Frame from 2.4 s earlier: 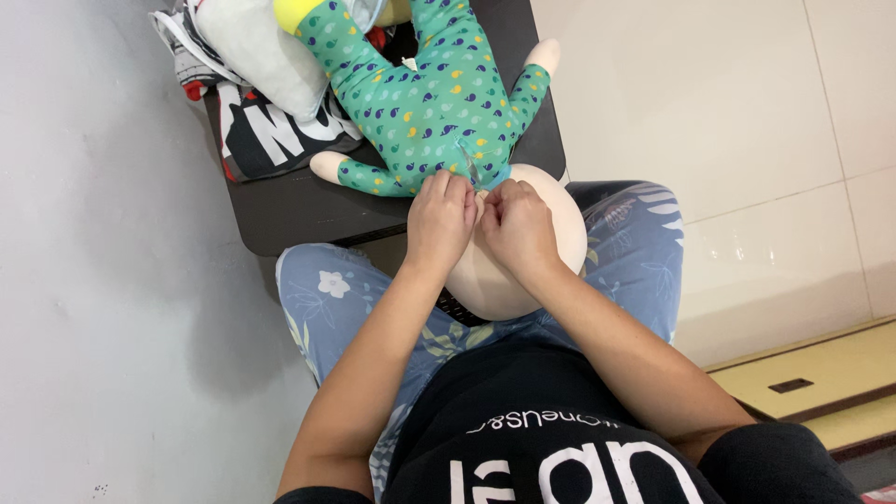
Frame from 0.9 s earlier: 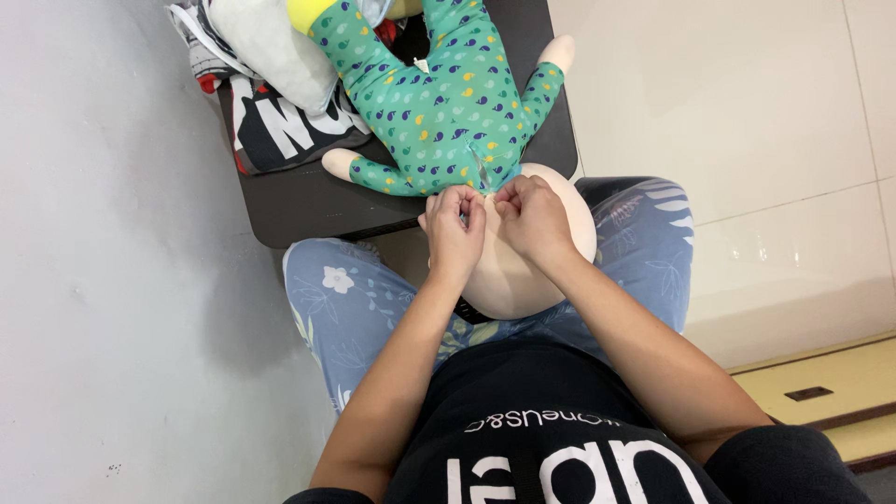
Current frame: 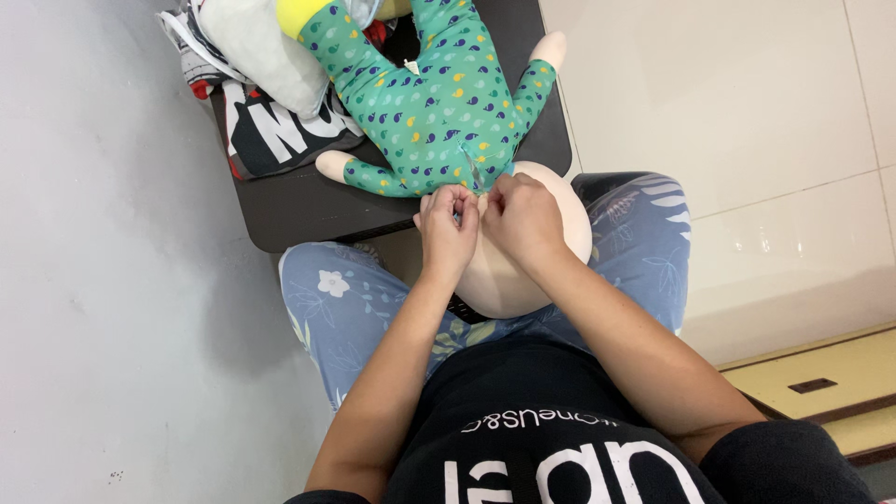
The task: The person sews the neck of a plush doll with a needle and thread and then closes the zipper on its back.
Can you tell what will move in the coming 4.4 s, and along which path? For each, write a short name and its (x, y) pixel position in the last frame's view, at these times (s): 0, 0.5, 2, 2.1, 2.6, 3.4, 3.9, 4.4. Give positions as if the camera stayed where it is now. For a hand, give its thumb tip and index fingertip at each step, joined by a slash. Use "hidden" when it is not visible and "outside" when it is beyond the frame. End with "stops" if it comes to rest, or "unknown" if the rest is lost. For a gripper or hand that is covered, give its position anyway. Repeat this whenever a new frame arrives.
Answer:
plush doll in green patterned pajamas: (454, 140) (454, 142) (472, 138) (472, 138) (481, 138) (493, 135) (485, 131) (486, 131)

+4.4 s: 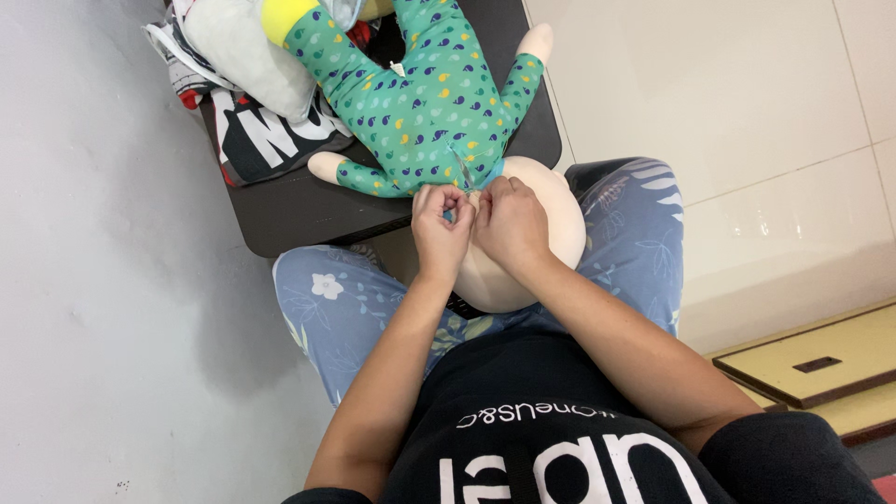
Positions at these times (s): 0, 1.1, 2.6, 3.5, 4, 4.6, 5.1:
plush doll in green patterned pajamas: (444, 140) (455, 139) (445, 152) (452, 165) (452, 165) (452, 165) (446, 153)
sewing needle with thread: (476, 199) (477, 197) (468, 194) (376, 193) (408, 161) (482, 196) (486, 207)
left hand: (465, 204)/(461, 199) (468, 201)/(463, 197) (465, 198)/(459, 191) (352, 202)/(349, 201) (396, 167)/(386, 161) (461, 161)/(452, 167) (465, 173)/(463, 169)
right hand: (484, 199)/(490, 200) (484, 200)/(491, 201) (479, 195)/(482, 194) (499, 185)/(499, 176) (427, 178)/(421, 148) (503, 211)/(491, 200) (487, 217)/(494, 213)

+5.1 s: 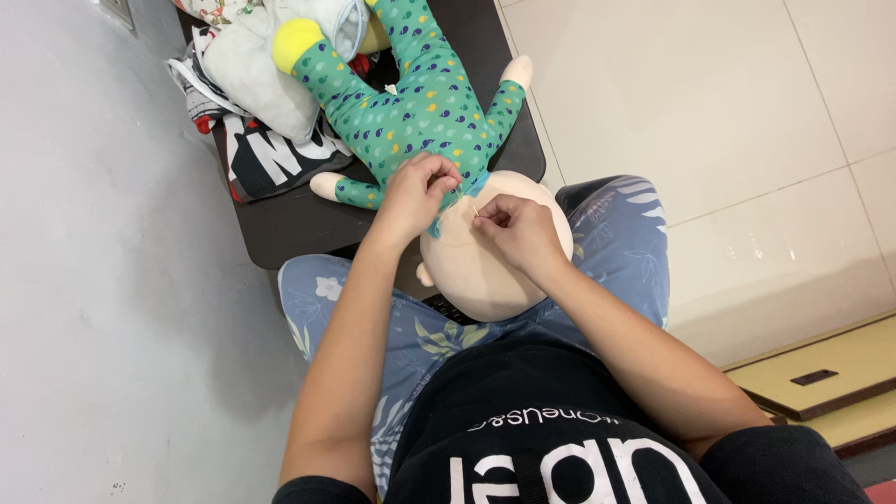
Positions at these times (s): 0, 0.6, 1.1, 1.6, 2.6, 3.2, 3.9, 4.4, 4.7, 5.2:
plush doll in green patterned pajamas: (433, 146) (430, 145) (427, 146) (429, 153) (420, 132) (408, 124) (425, 152) (440, 136) stops
sewing needle with thread: (475, 214) (462, 208) (466, 204) (469, 182) (499, 26) (456, 168) (474, 163) (490, 118) (473, 129) (505, 145)
left hand: (455, 183)/(453, 179) (463, 187)/(462, 188) (465, 190)/(463, 190) (446, 186)/(448, 181) (462, 148)/(467, 151) (464, 120)/(468, 124) (422, 215)/(398, 219) (460, 206)/(426, 198) (470, 197)/(467, 186) (463, 185)/(461, 181)
right hand: (476, 223)/(482, 220) (462, 215)/(473, 217) (466, 209)/(477, 214) (473, 181)/(479, 182) (505, 31)/(496, 39) (453, 172)/(456, 175) (477, 156)/(479, 159) (491, 121)/(494, 124) (481, 128)/(484, 131) (514, 144)/(516, 146)

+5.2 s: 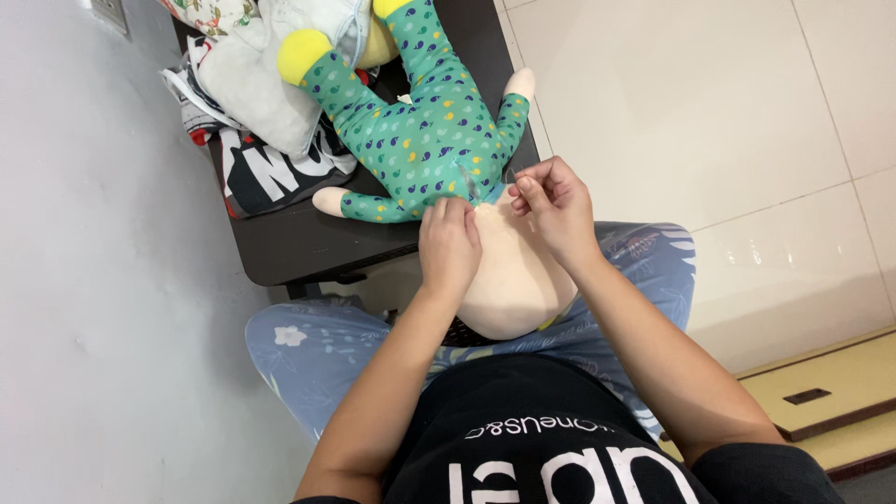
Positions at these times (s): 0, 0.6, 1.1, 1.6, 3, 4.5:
sewing needle with thread: (512, 179) (505, 190) (499, 206) (493, 207) (485, 204) (476, 216)
right hand: (522, 179)/(523, 181) (509, 199)/(511, 194) (507, 205)/(509, 205) (503, 208)/(503, 203) (501, 210)/(495, 200) (481, 226)/(487, 225)

